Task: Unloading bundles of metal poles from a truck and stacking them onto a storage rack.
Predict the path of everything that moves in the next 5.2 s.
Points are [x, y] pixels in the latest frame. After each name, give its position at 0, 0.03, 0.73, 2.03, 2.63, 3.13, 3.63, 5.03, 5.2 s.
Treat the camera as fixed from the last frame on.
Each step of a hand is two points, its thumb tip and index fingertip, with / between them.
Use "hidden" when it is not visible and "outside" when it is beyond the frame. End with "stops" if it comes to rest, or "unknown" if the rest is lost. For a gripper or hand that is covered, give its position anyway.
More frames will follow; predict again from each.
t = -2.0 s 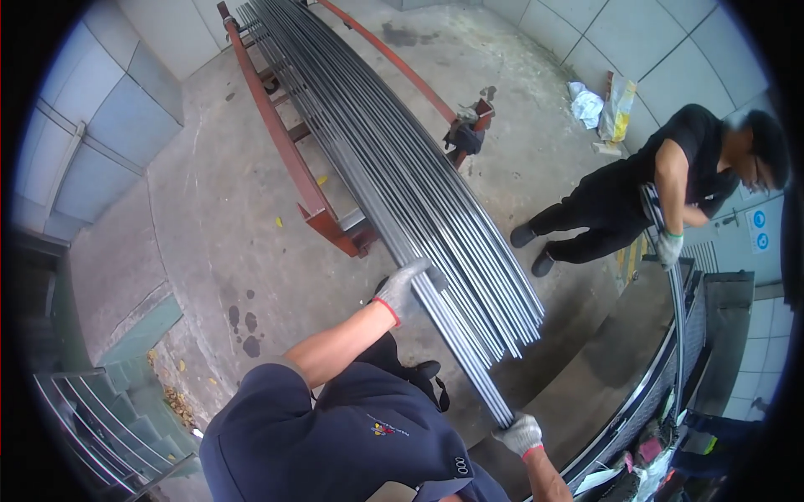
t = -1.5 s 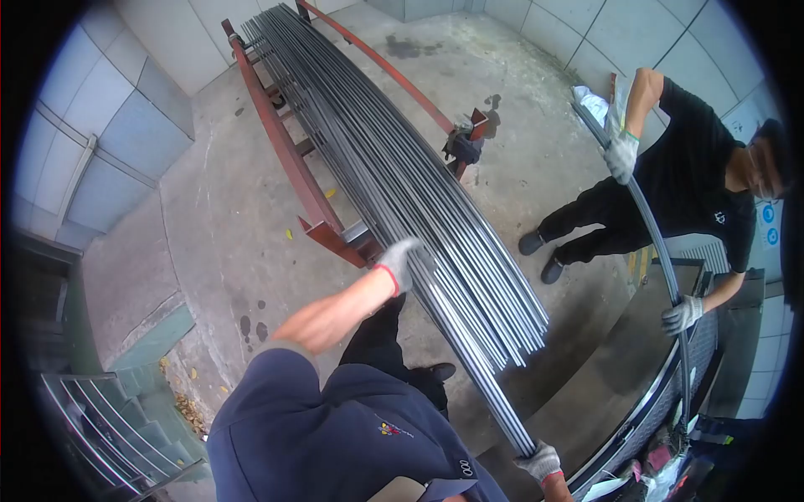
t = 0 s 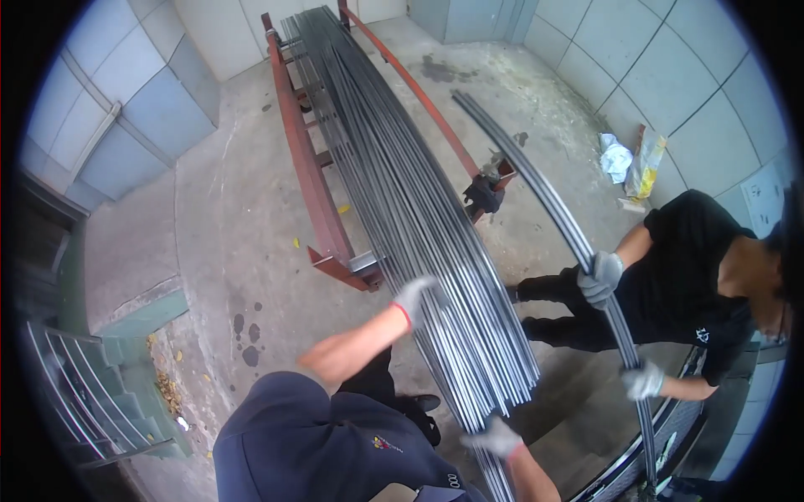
bundle of metal poles: [433, 320] [427, 313] [422, 268] hidden hidden hidden hidden hidden hidden
left hand: [434, 285]/[440, 293] [427, 266]/[434, 275] [409, 219]/[396, 223] [481, 486]/[487, 477] [522, 495]/[511, 501] [530, 496]/[524, 494] outside outside outside
right hand: [467, 449]/[474, 432] [471, 459]/[474, 437] [457, 378]/[476, 364] outside outside outside outside outside outside

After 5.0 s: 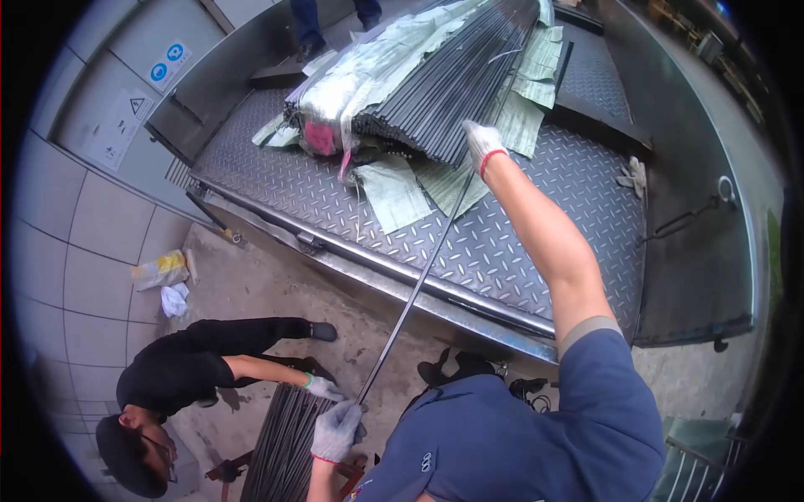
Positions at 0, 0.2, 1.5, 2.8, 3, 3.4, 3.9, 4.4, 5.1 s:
bundle of metal poles: [459, 203] [457, 204] [477, 139] [440, 271] [444, 261] [469, 217] [461, 252] [426, 342] [431, 314]
left hand: [357, 409]/[365, 412] [360, 407]/[367, 410] [367, 397]/[374, 402] [371, 379]/[385, 376] [372, 375]/[389, 376] [373, 378]/[397, 382] [363, 407]/[386, 414] [327, 458]/[345, 452] [344, 480]/[340, 464]
right hand: [465, 124]/[474, 135] [452, 120]/[466, 133] [465, 123]/[467, 130] [380, 381]/[387, 376] [401, 335]/[405, 336] [412, 297]/[412, 310] [396, 323]/[401, 332] [359, 389]/[360, 394] [407, 387]/[373, 375]

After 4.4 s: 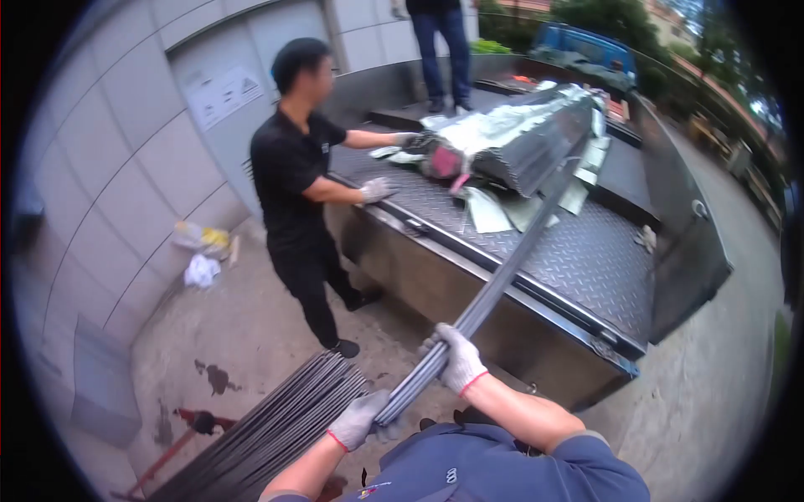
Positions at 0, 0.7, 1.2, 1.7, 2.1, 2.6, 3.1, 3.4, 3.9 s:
bundle of metal poles: [509, 270] [510, 258] [449, 323] [447, 326] [443, 349] [302, 457] [360, 418] [331, 436] [296, 459]
left hand: [385, 397]/[399, 402] [393, 430]/[390, 415] [338, 401]/[361, 381] [412, 364]/[403, 347] [416, 396]/[401, 382] [253, 481]/[258, 474] [285, 464]/[289, 461] [271, 463]/[275, 458] [271, 459]/[277, 453]
right hand: [439, 325]/[439, 330] [477, 332]/[459, 307] [465, 309]/[458, 303] [471, 304]/[460, 297] [470, 321]/[461, 315] [334, 446]/[328, 430] [440, 337]/[431, 327] [430, 345]/[423, 334] [358, 421]/[349, 405]

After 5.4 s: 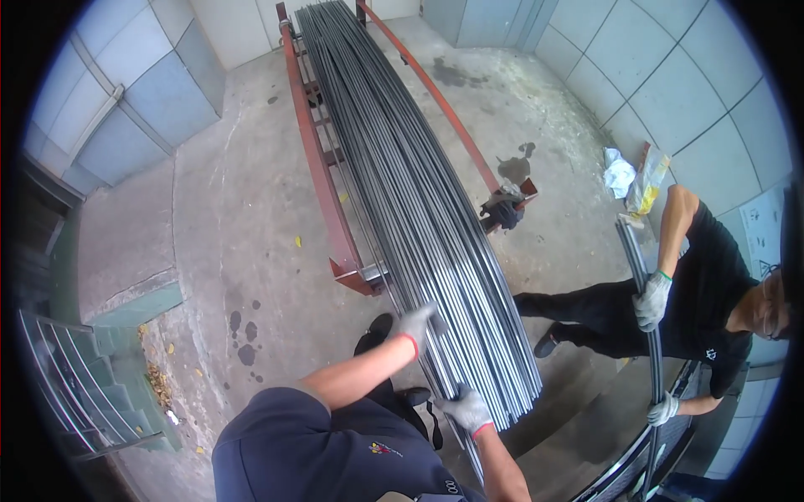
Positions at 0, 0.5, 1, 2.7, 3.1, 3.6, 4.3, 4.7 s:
bundle of metal poles: [421, 307] [398, 279] [383, 228] hidden hidden hidden hidden hidden
left hand: [432, 301]/[436, 302] [411, 295]/[401, 296] [384, 323]/[388, 326] outside [487, 492]/[484, 487] [499, 490]/[497, 487] [498, 477]/[495, 474] [503, 472]/[500, 470]
right hand: [436, 402]/[455, 394] [436, 387]/[451, 381] [415, 306]/[437, 300] outside outside outside stops

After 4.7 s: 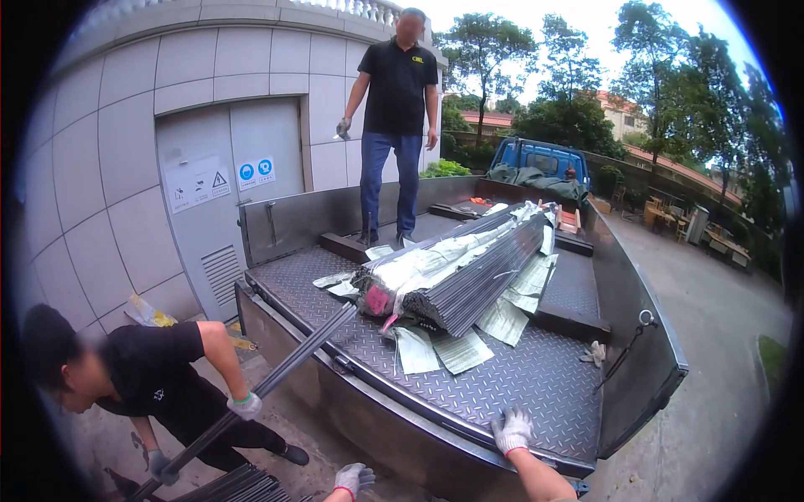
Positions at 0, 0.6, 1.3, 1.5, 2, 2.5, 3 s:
bundle of metal poles: hidden hidden hidden hidden [487, 299] [489, 303] [507, 300]
left hand: [360, 463]/[363, 464] [363, 463]/[366, 465] [423, 423]/[424, 428] [432, 389]/[432, 391] [435, 374]/[432, 373] [432, 376]/[430, 374] [433, 383]/[431, 379]
right hand: [492, 423]/[507, 410] [493, 424]/[507, 411] [489, 430]/[503, 416] [495, 418]/[505, 407] [472, 330]/[464, 338] [465, 327]/[464, 328] [490, 324]/[480, 324]

